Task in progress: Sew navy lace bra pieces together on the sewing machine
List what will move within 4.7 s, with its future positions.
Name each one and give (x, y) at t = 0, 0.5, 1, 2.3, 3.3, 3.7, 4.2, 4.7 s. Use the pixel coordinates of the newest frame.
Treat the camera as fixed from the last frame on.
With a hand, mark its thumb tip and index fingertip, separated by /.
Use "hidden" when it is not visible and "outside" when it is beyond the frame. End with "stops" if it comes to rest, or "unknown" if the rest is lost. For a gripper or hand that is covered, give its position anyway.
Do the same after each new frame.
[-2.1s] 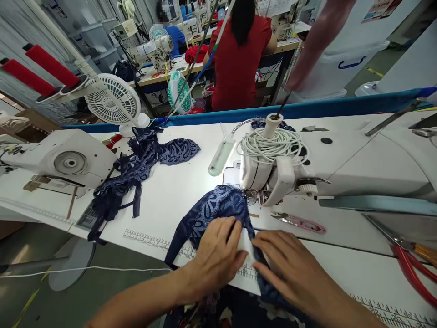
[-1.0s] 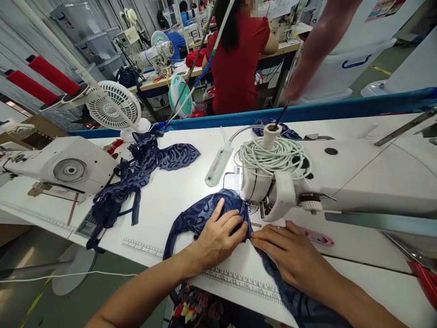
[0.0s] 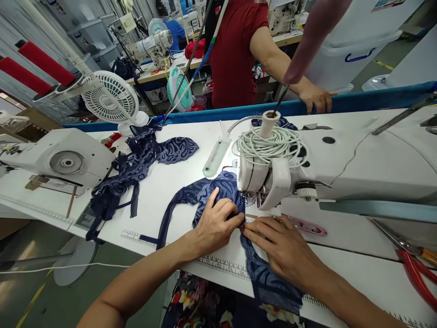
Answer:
navy lace bra: (239, 223) (239, 217) (238, 219) (236, 214) (238, 215) (234, 205) (231, 202) (227, 202)
left hand: (232, 217)/(243, 215) (230, 207)/(243, 205) (232, 214)/(238, 215) (230, 211)/(242, 212) (238, 204)/(241, 204) (226, 204)/(238, 205) (231, 208)/(240, 209) (235, 214)/(243, 211)
right hand: (266, 237)/(243, 233) (272, 232)/(243, 221) (266, 237)/(242, 230) (254, 242)/(240, 227) (260, 234)/(242, 219) (263, 234)/(239, 224) (266, 237)/(242, 229) (268, 236)/(242, 227)

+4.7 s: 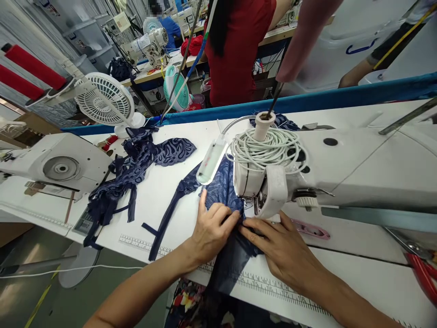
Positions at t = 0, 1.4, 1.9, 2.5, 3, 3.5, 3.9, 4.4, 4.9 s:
navy lace bra: (225, 205) (221, 200) (219, 195) (218, 189) (218, 189) (218, 189) (219, 188) (213, 183) (195, 193)
left hand: (233, 218)/(242, 215) (235, 219)/(242, 217) (235, 214)/(240, 215) (232, 210)/(241, 212) (233, 212)/(239, 214) (232, 220)/(244, 219) (226, 222)/(239, 220) (230, 204)/(236, 203) (191, 218)/(206, 219)
right hand: (268, 240)/(241, 231) (268, 239)/(244, 234) (264, 237)/(238, 226) (266, 234)/(240, 221) (261, 236)/(240, 227) (268, 222)/(243, 209) (271, 225)/(245, 211) (268, 221)/(248, 212) (256, 235)/(232, 224)

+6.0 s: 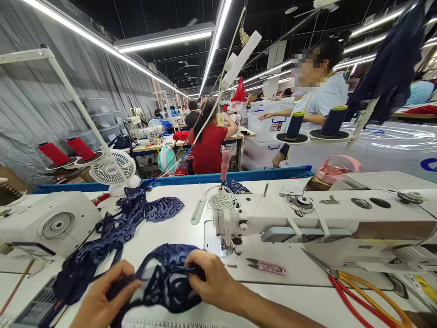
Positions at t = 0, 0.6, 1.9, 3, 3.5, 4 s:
navy lace bra: (166, 278) (195, 285) (200, 266) (183, 298) (192, 262) (187, 269)
left hand: (133, 271)/(123, 270) (208, 236)/(207, 232) (219, 256)/(215, 232) (203, 281)/(197, 245) unknown
right hand: (191, 280)/(185, 275) (224, 285)/(218, 274) (229, 285)/(219, 273) (225, 272)/(216, 266) (193, 266)/(191, 262) (171, 288)/(166, 281)

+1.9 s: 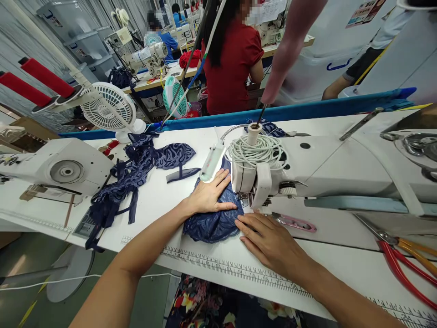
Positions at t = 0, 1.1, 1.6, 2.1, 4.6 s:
navy lace bra: (213, 214) (196, 238) (201, 224) (197, 224) (197, 192)
left hand: (235, 207)/(232, 182) (216, 228)/(211, 194) unknown
right hand: (245, 235)/(234, 224) (242, 226)/(232, 218) (202, 231)/(200, 224) (175, 249)/(171, 239) (242, 211)/(238, 211)

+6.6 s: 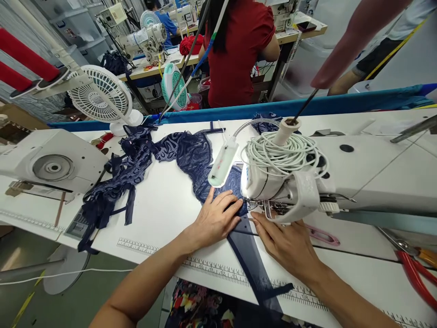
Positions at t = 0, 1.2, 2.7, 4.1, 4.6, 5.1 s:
navy lace bra: (215, 191) (204, 200) outside (230, 284) (241, 282) (241, 243)
left hand: (238, 217)/(243, 203) (186, 196)/(180, 195) unknown

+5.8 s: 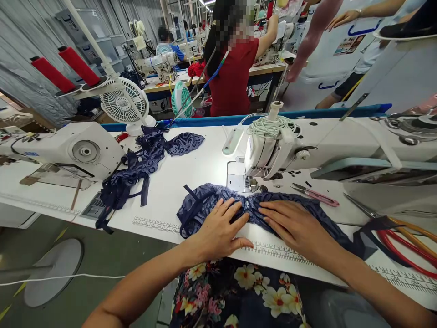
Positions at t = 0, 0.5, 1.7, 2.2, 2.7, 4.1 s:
left hand: (254, 248)/(250, 215) (264, 258)/(260, 220) (237, 209)/(243, 205) (263, 251)/(258, 221) (253, 217)/(252, 205) (248, 200)/(242, 199)
right hand: (270, 219)/(257, 208) (247, 192)/(255, 196) (259, 208)/(247, 204) (242, 194)/(250, 196) (262, 202)/(253, 201) (315, 200)/(311, 200)

